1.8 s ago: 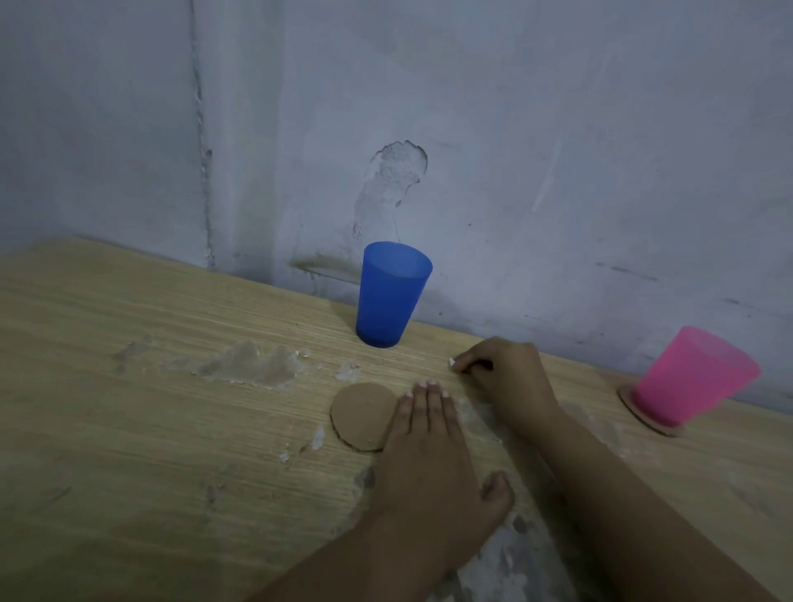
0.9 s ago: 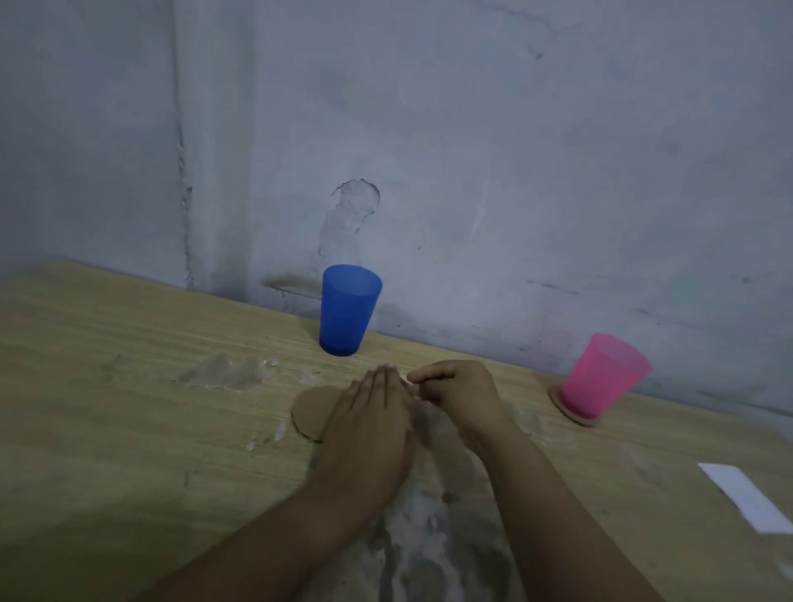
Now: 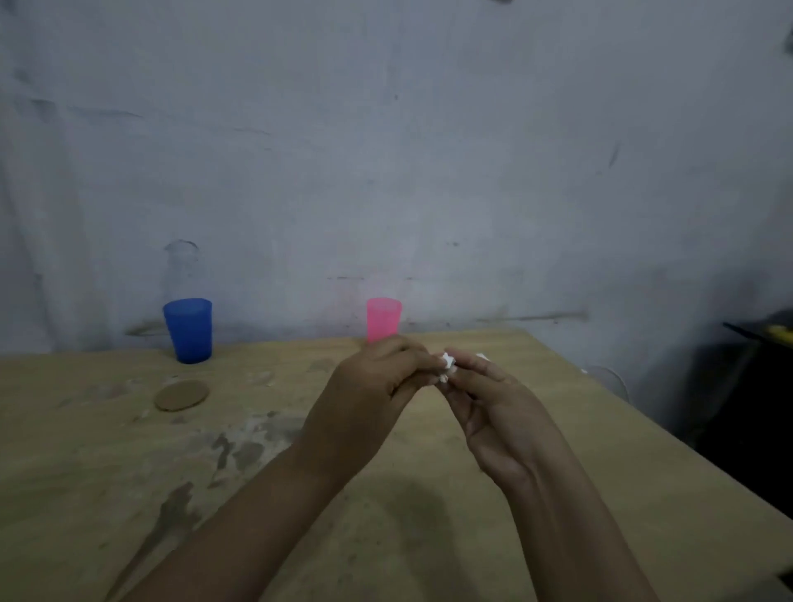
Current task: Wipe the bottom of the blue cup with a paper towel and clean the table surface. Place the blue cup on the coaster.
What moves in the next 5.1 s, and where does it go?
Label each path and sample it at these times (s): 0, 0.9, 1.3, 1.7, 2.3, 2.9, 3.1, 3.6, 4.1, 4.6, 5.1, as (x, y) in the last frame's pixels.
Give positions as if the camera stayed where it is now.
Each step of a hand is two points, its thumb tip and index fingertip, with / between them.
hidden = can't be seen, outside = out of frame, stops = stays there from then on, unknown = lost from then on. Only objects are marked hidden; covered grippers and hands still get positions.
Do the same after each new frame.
small crumpled paper towel: (446, 366) outside outside hidden hidden hidden hidden hidden hidden hidden hidden
blue plastic cup: (190, 329) (190, 329) (190, 329) (190, 329) (190, 329) (190, 329) (190, 329) (190, 329) (190, 329) (192, 328) (267, 333)
round cardboard coaster: (182, 396) (182, 396) (182, 396) (182, 396) (182, 396) (182, 396) (182, 396) (182, 396) (182, 396) (187, 396) (220, 372)
left hand: (434, 372)/(442, 356) outside outside outside outside (304, 423)/(303, 379) (184, 422)/(185, 380) (199, 413)/(193, 384) (212, 387)/(183, 357) (216, 393)/(160, 365) (239, 377)/(200, 338)
right hand: (442, 376)/(442, 359) outside outside outside outside (335, 429)/(333, 396) (232, 423)/(233, 392) (232, 398)/(238, 374) (209, 374)/(233, 339) (175, 347)/(210, 322) (250, 348)/(276, 331)

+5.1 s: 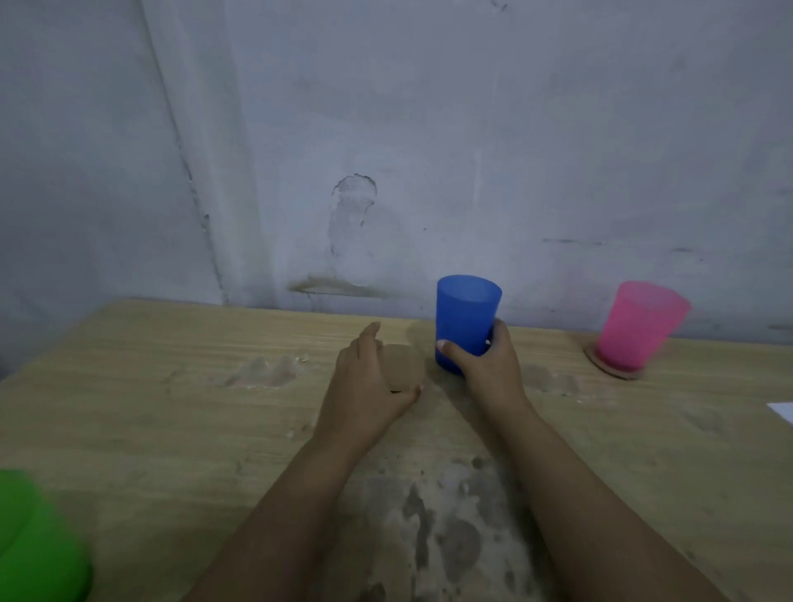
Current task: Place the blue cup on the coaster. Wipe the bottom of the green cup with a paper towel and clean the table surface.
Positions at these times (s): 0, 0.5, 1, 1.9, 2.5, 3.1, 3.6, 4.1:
blue plastic cup: (466, 321) (530, 326) (531, 326) (471, 311) stops
round cardboard coaster: (399, 367) (456, 349) stops
white folded paper towel: (784, 411) (784, 411) (784, 411) (784, 411) (784, 411) (784, 411) outside outside
left hand: (425, 381)/(376, 316) (477, 362)/(433, 300) (479, 366)/(433, 302) (476, 360)/(418, 287) (464, 373)/(421, 325) (697, 453)/(692, 408) outside outside
right hand: (440, 340)/(472, 315) (503, 351)/(538, 322) (504, 349)/(538, 323) (448, 335)/(476, 302) (471, 361)/(503, 315) (738, 445)/(728, 418) outside outside

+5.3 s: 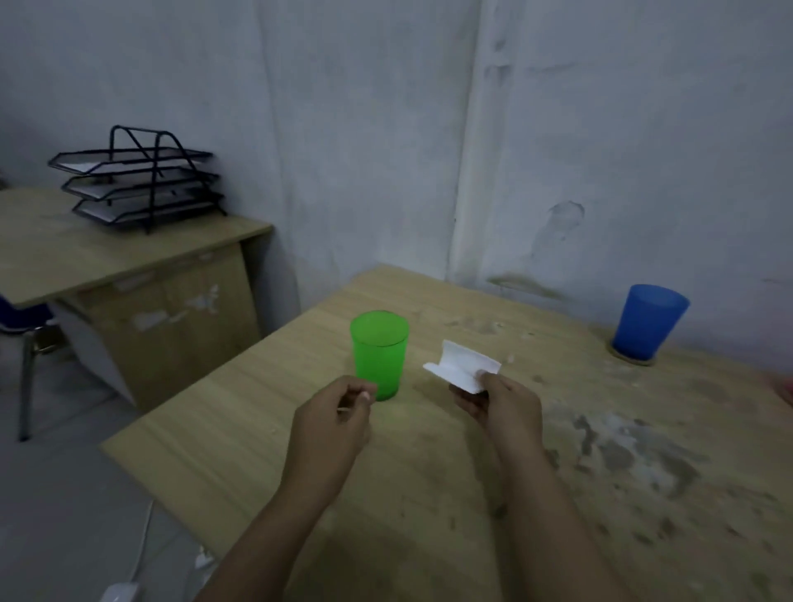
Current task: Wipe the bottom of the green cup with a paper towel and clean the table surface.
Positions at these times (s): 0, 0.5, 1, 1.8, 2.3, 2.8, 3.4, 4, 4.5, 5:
white folded paper towel: (462, 367) (441, 358) (434, 357) (426, 356) (403, 364) (387, 373) (414, 361) (410, 366) (412, 364) (418, 364)
green plastic cup: (379, 354) (379, 354) (379, 354) (372, 338) (372, 319) (361, 310) (377, 327) (375, 323) (378, 324) (355, 311)
left hand: (365, 394)/(377, 395) (309, 335)/(322, 315) (355, 386)/(369, 334) (381, 352)/(372, 324) (374, 333)/(369, 311) (372, 327)/(356, 301) (392, 345)/(374, 318) (390, 341)/(370, 310) (393, 344)/(373, 314) (374, 325)/(351, 299)
right hand: (474, 378)/(465, 394) (451, 361)/(443, 354) (439, 360)/(423, 359) (429, 366)/(417, 352) (404, 363)/(395, 347) (397, 374)/(387, 360) (413, 364)/(400, 347) (413, 364)/(399, 348) (416, 356)/(398, 346) (430, 364)/(424, 355)

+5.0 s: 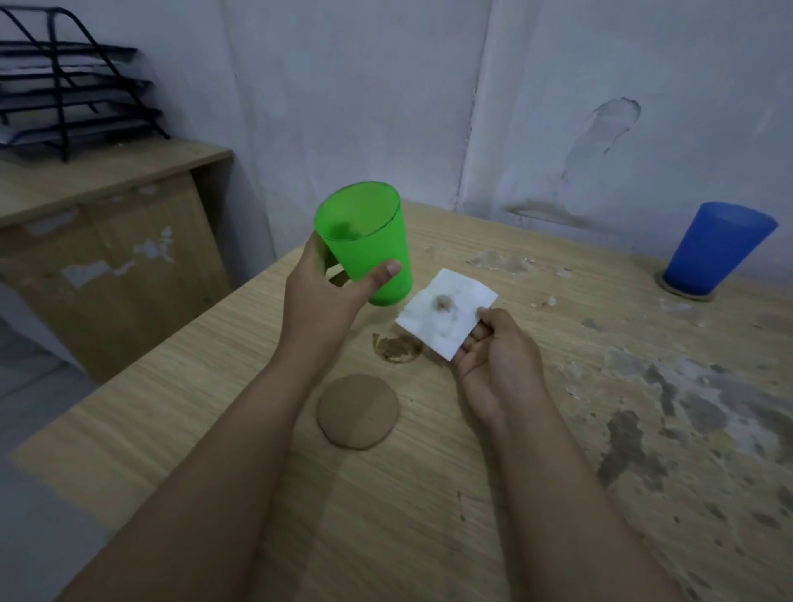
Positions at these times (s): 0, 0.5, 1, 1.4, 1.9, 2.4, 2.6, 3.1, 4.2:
white folded paper towel: (446, 312) (438, 312) (440, 302) (443, 300) (432, 308) (422, 320) (411, 317) (425, 325) (396, 345)
green plastic cup: (368, 242) (329, 259) stops
left hand: (401, 261)/(358, 227) (352, 270)/(306, 242) (344, 254)/(305, 218) (418, 294)/(420, 265) (407, 299)/(410, 289) (405, 303)/(413, 297) (401, 308)/(404, 294) (354, 327)/(366, 315) (345, 351)/(349, 329)
right hand: (467, 311)/(460, 300) (452, 320)/(440, 299) (454, 310)/(438, 285) (452, 305)/(436, 284) (452, 315)/(446, 292) (459, 328)/(431, 314) (412, 347)/(398, 312) (436, 337)/(426, 320) (416, 348)/(404, 347)

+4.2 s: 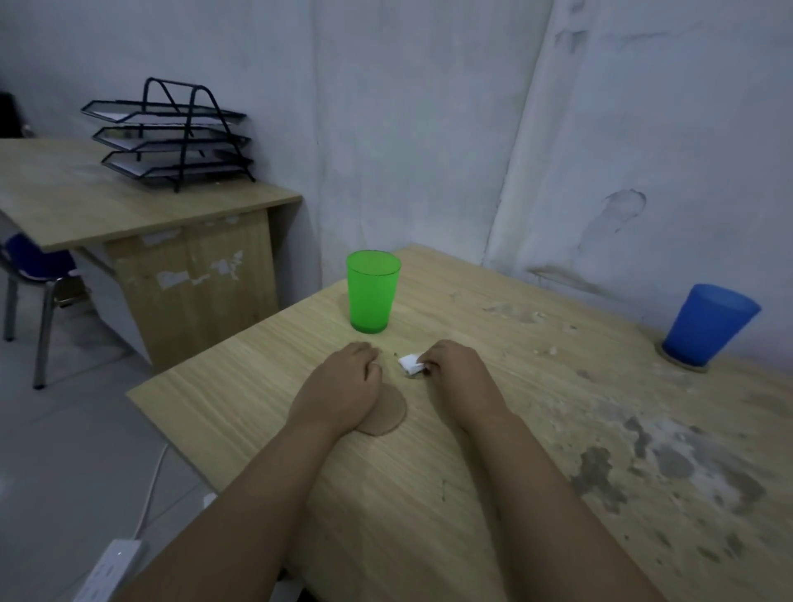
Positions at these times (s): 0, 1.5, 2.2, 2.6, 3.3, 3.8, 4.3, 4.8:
white folded paper towel: (413, 364) (393, 349) (424, 362) (427, 367) (373, 351) (415, 340) (383, 357) (412, 363)
left hand: (371, 361)/(376, 345) (418, 432)/(373, 348) (418, 431)/(375, 349) (417, 430)/(375, 348) (419, 429)/(369, 342) (419, 430)/(367, 343) (419, 430)/(368, 342) (401, 381)/(374, 343)
right hand: (428, 369)/(419, 367) (411, 353)/(397, 351) (435, 372)/(429, 375) (448, 381)/(434, 379) (383, 358)/(373, 357) (430, 349)/(420, 347) (390, 363)/(387, 358) (431, 373)/(415, 363)

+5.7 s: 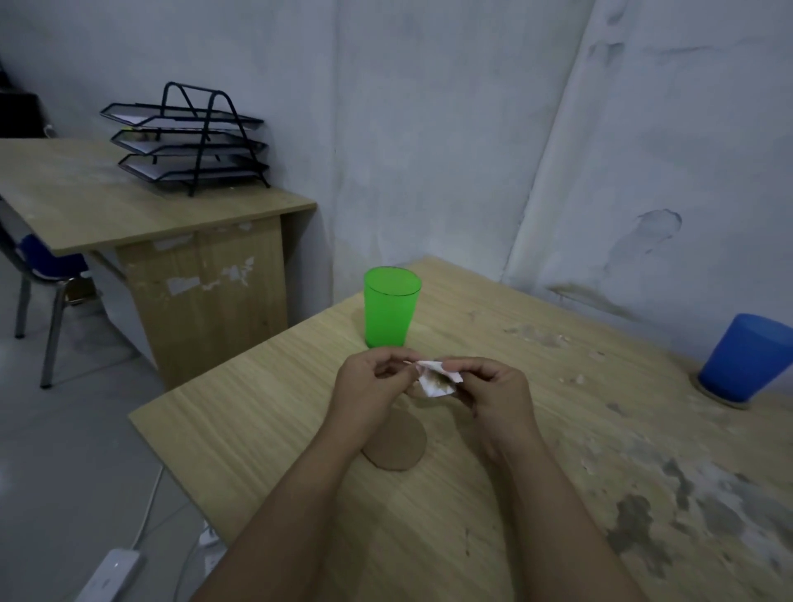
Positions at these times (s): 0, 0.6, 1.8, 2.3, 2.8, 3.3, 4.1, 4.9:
white folded paper towel: (436, 379) (425, 364) (419, 385) (400, 394) (443, 387) (416, 397) (450, 385) (448, 383)
left hand: (417, 370)/(424, 359) (429, 372)/(428, 355) (440, 462)/(398, 363) (442, 462)/(393, 363) (442, 463)/(393, 365) (442, 466)/(396, 367) (442, 464)/(394, 368) (428, 406)/(416, 350)
right hand: (447, 377)/(441, 370) (423, 371)/(419, 365) (431, 396)/(421, 392) (418, 401)/(403, 402) (460, 387)/(447, 390) (435, 409)/(421, 407) (469, 395)/(455, 395) (454, 388)/(448, 376)

